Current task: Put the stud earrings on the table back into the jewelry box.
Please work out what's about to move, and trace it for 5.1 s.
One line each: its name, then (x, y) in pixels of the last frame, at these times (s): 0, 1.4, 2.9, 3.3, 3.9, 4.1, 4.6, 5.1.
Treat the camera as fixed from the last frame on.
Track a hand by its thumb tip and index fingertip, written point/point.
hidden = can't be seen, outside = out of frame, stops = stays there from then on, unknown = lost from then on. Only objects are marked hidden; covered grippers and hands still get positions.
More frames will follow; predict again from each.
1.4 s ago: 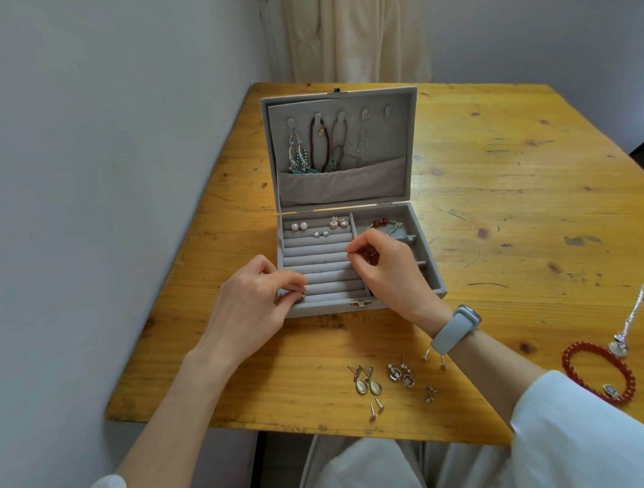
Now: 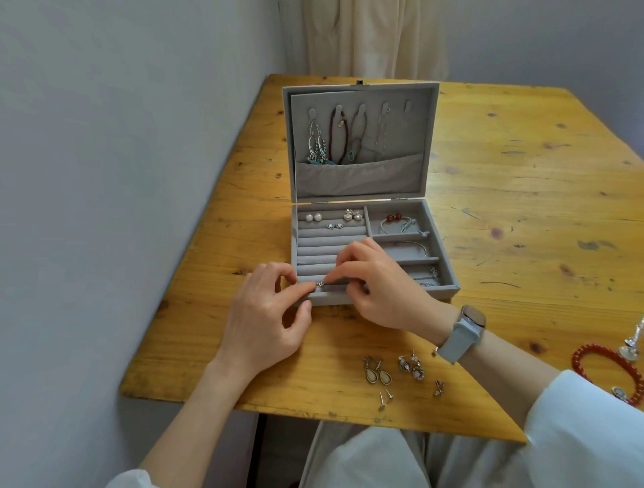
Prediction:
cream teardrop earring: (370, 373) (328, 239) (301, 261) stops
cream teardrop earring: (383, 375) (264, 223) (289, 229) (290, 230) (313, 261) (308, 273) (313, 264) (310, 261)
left hand: (308, 298)/(310, 283) (264, 221)/(268, 215) (285, 222)/(267, 206) (286, 223)/(273, 209) (302, 243)/(297, 216) (303, 254)/(294, 223) (295, 255)/(298, 252) (293, 248)/(302, 251)
right hand: (349, 277)/(324, 279) (337, 223)/(328, 227) (290, 221)/(288, 217) (289, 225)/(289, 227) (308, 250)/(301, 250) (307, 260)/(300, 263) (303, 247)/(302, 251) (321, 244)/(308, 247)

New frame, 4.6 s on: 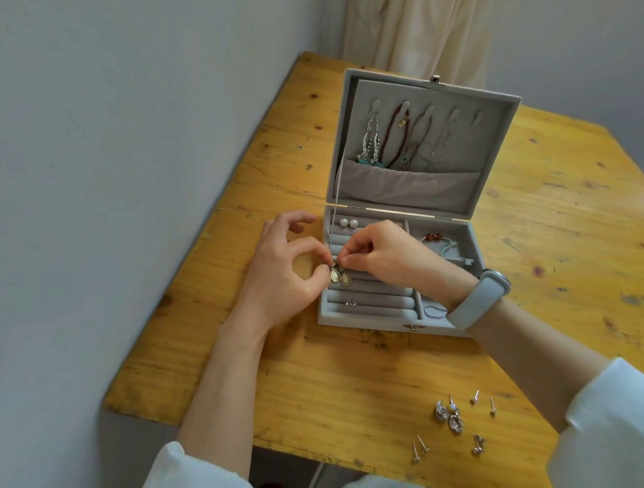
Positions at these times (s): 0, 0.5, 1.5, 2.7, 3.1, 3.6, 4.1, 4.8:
crystal drop earring: (456, 422) (456, 422) (453, 408) (414, 305) (406, 285) stops
crystal drop earring: (442, 412) (442, 412) (442, 402) (328, 222) (328, 222) (331, 217) (357, 224) (390, 238)
left hand: (330, 265)/(332, 262) (331, 258)/(337, 261) (453, 404)/(454, 385) (319, 215)/(324, 210) (319, 216)/(324, 210) (326, 216)/(329, 198) (355, 226)/(357, 217) (368, 235)/(356, 196)
right hand: (335, 255)/(333, 259) (358, 256)/(342, 257) (449, 420)/(449, 397) (404, 289)/(403, 291) (403, 260)/(397, 263) (406, 273)/(395, 255) (412, 249)/(399, 234) (383, 241)/(385, 240)

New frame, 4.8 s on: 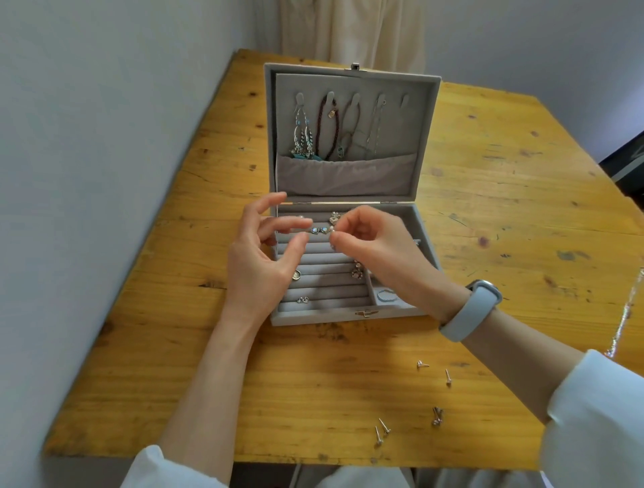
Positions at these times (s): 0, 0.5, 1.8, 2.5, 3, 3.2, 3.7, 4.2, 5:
crystal drop earring: (331, 230) (349, 272) stops
rhinestone stud earring: (422, 364) (422, 364) (422, 364) (422, 364) (421, 364) (425, 366) (318, 269) (325, 286) (310, 283)
rhinestone stud earring: (448, 378) (448, 378) (448, 378) (448, 378) (444, 377) (444, 372) (421, 315) (417, 297) (317, 283)
left hand: (310, 231)/(290, 193) (318, 251)/(324, 246) (314, 251)/(314, 224) (319, 243)/(316, 222) (434, 372)/(428, 344) (436, 365)/(427, 354) (319, 276)/(324, 266) (326, 288)/(325, 280) (304, 293)/(305, 283)
right hand: (326, 234)/(328, 233) (344, 270)/(340, 264) (342, 248)/(333, 254) (396, 269)/(382, 266) (439, 373)/(440, 368) (441, 364)/(438, 364) (424, 314)/(412, 313) (409, 298)/(411, 292) (323, 272)/(316, 270)

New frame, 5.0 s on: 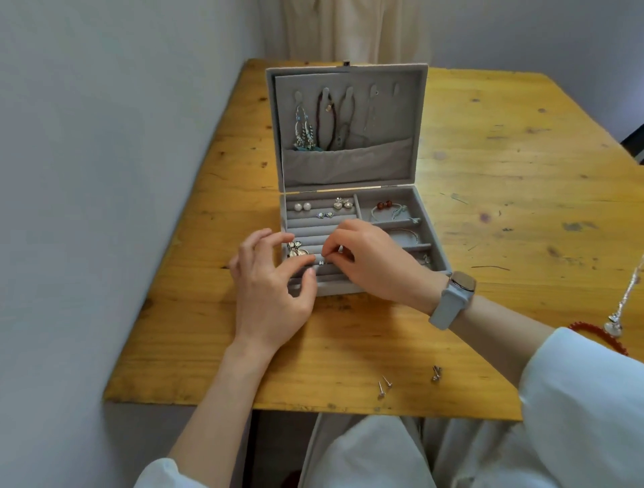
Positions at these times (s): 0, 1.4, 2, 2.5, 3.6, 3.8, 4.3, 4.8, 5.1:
long-post silver stud earring: (381, 390) (381, 390) (383, 392) (330, 267) (326, 273) (329, 274) stops
long-post silver stud earring: (387, 382) (387, 382) (397, 359) (386, 299) (333, 271) (333, 272) (337, 272) stops
left hand: (310, 268)/(312, 262) (361, 318)/(363, 306) (392, 397)/(384, 385) (332, 268)/(338, 269) (320, 276)/(321, 271) (324, 279)/(328, 272) (326, 280)/(328, 271) (398, 339)/(397, 325) (441, 376)/(427, 369)
right hand: (328, 250)/(322, 249) (415, 357)/(409, 355) (395, 356)/(396, 358) (389, 299)/(381, 295) (337, 261)/(330, 260) (332, 262)/(327, 260) (355, 273)/(337, 268) (423, 355)/(415, 348) (437, 364)/(431, 361)

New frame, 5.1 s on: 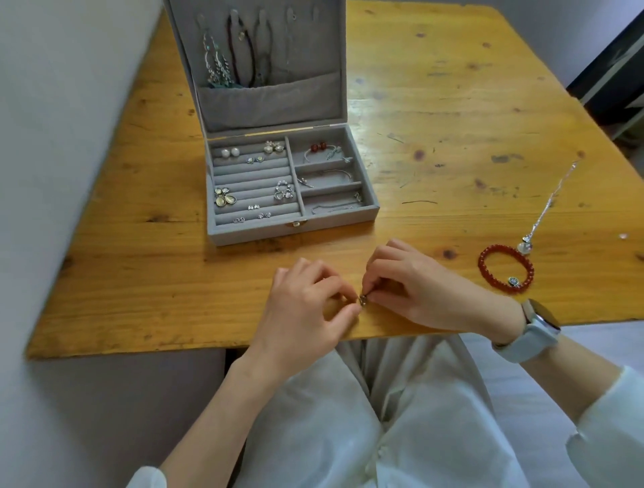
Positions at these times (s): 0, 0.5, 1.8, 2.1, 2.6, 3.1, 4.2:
tiny dark silver stud earring: (360, 302) (337, 263) (296, 211) (295, 211) (292, 209) (290, 210) (285, 217)
tiny dark silver stud earring: (365, 298) (365, 259) (343, 208) (344, 208) (343, 210) (337, 196) (292, 212)
left hand: (363, 302)/(355, 299) (336, 266)/(336, 269) (292, 199)/(298, 204) (292, 202)/(298, 207) (298, 200)/(292, 201) (286, 200)/(290, 199) (277, 223)/(277, 212)
right hand: (364, 294)/(359, 292) (369, 259)/(369, 259) (345, 211)/(336, 202) (346, 211)/(336, 202) (345, 213)/(336, 204) (338, 197)/(327, 191) (295, 202)/(286, 204)

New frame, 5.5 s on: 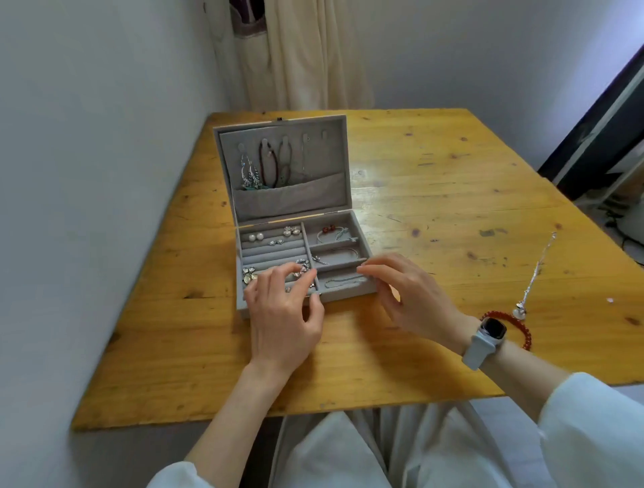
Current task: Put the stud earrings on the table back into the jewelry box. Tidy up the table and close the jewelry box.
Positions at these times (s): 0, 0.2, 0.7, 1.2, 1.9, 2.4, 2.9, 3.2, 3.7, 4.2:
silver pendant necklace: (534, 275) (534, 275) (534, 275) (544, 262) (537, 227) (544, 151) (488, 183) (487, 186) (499, 179) (499, 179)
red bead bracelet: (506, 332) (506, 332) (506, 332) (506, 332) (506, 332) (506, 332) (506, 332) (506, 332) (506, 332) (530, 253)
left hand: (318, 290)/(316, 270) (385, 273)/(385, 254) (470, 277)/(468, 258) (464, 274)/(467, 264) (506, 283)/(523, 236) (507, 171)/(507, 187) (446, 179)/(442, 186) (446, 186)/(439, 185) (458, 236)/(450, 219) (472, 233)/(464, 217)
right hand: (379, 277)/(360, 268) (447, 266)/(441, 254) (537, 290)/(539, 299) (502, 285)/(509, 284) (531, 240)/(535, 246) (590, 121)/(580, 125) (532, 171)/(531, 177) (538, 173)/(540, 172) (497, 269)/(494, 261) (535, 236)/(531, 235)

